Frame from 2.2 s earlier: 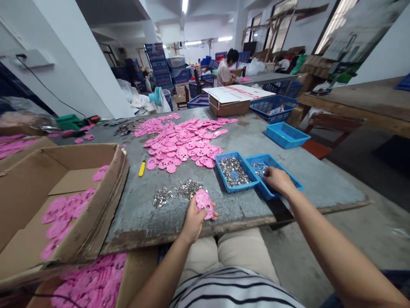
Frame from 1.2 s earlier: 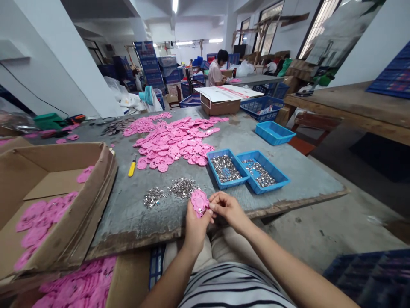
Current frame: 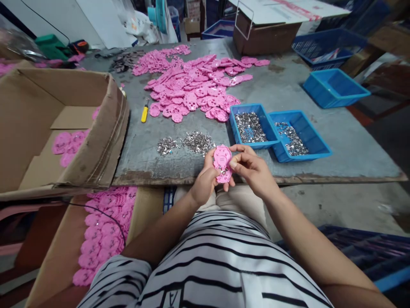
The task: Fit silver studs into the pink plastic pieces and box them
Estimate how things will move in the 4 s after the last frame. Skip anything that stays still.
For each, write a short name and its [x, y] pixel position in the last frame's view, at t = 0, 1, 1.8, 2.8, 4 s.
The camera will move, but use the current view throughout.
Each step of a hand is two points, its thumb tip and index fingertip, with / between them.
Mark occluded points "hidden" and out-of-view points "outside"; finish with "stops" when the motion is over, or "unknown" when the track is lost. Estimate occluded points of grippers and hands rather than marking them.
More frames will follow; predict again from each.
pink plastic piece: [222, 163] [225, 167] [225, 165] [223, 165] [214, 166]
left hand: [223, 172]/[222, 149] [227, 174]/[224, 150] [226, 175]/[223, 150] [234, 172]/[223, 153] [219, 177]/[214, 158]
right hand: [228, 162]/[231, 169] [227, 164]/[231, 171] [228, 165]/[231, 171] [226, 170]/[233, 169] [223, 170]/[226, 168]

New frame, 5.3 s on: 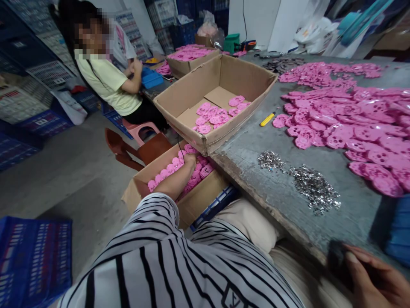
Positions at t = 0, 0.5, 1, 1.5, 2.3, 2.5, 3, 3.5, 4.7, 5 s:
pink plastic piece: hidden hidden hidden [348, 175] [300, 199] [297, 199] [298, 200] [328, 218] [355, 236] [358, 246]
right hand: [343, 247]/[347, 249] [340, 247]/[343, 249] [380, 182]/[390, 174] [365, 186]/[352, 167] [355, 226]/[349, 216] [341, 210]/[336, 209] [350, 218]/[337, 213] [353, 236]/[342, 239] [382, 252]/[366, 259] [384, 258]/[371, 268]

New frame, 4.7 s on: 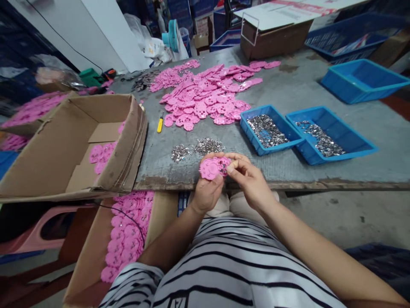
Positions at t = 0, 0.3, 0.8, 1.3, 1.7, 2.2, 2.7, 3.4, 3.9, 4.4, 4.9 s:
left hand: [221, 173]/[214, 156] [228, 181]/[216, 162] [231, 183]/[219, 164] [225, 173]/[214, 160] [222, 179]/[212, 163] [222, 176]/[219, 163] [224, 172]/[219, 161] [234, 167]/[225, 158] [230, 168]/[220, 160] [231, 177]/[227, 164] [221, 163]/[224, 160]
right hand: [225, 166]/[228, 174] [227, 168]/[231, 177] [226, 170]/[230, 177] [231, 163]/[234, 165] [264, 134]/[264, 131] [273, 137]/[268, 135] [261, 136]/[264, 136] [235, 165]/[233, 165] [234, 170]/[222, 164] [232, 173]/[230, 178] [229, 169]/[234, 173]

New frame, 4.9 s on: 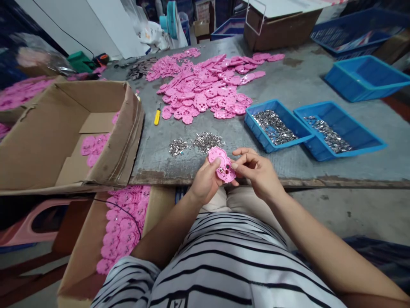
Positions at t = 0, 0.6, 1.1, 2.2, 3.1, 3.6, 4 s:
left hand: [221, 159]/[225, 155] [221, 155]/[223, 156] [225, 156]/[229, 157] [223, 159]/[228, 165] [243, 172]/[229, 164] [228, 158]/[227, 154] [206, 156]/[215, 139]
right hand: [230, 164]/[235, 169] [224, 169]/[234, 175] [233, 160]/[237, 161] [273, 128]/[269, 130] [236, 170]/[238, 168] [237, 167]/[241, 172] [229, 164]/[234, 171]

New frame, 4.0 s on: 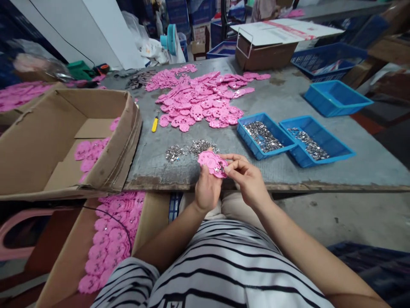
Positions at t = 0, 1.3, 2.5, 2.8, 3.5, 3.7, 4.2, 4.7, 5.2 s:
pink plastic piece: [213, 164] [216, 169] [217, 174] [217, 173] [221, 173] [222, 173] [215, 172] [215, 170] [221, 173]
left hand: [201, 161]/[210, 146] [204, 154]/[221, 159] [209, 159]/[222, 167] [212, 160]/[222, 167] [235, 177]/[224, 170] [233, 180]/[225, 172] [224, 177]/[218, 171] [226, 173]/[219, 169] [218, 160]/[224, 162]
right hand: [223, 169]/[227, 175] [307, 147]/[304, 147] [297, 144]/[295, 145] [300, 139]/[297, 138] [231, 178]/[233, 178] [230, 179]/[235, 178] [224, 174]/[230, 179] [225, 171]/[228, 177] [228, 171]/[231, 176]

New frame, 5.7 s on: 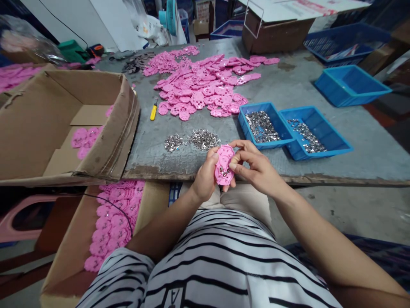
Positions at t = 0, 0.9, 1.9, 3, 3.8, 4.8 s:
left hand: [224, 151]/[228, 151] [224, 156]/[226, 152] [227, 169]/[223, 154] [222, 160]/[227, 148] [225, 163]/[228, 154] [224, 174]/[220, 154]
right hand: [229, 164]/[231, 169] [228, 163]/[232, 170] [237, 157]/[236, 162] [223, 165]/[227, 170] [225, 167]/[229, 172] [215, 168]/[216, 167]

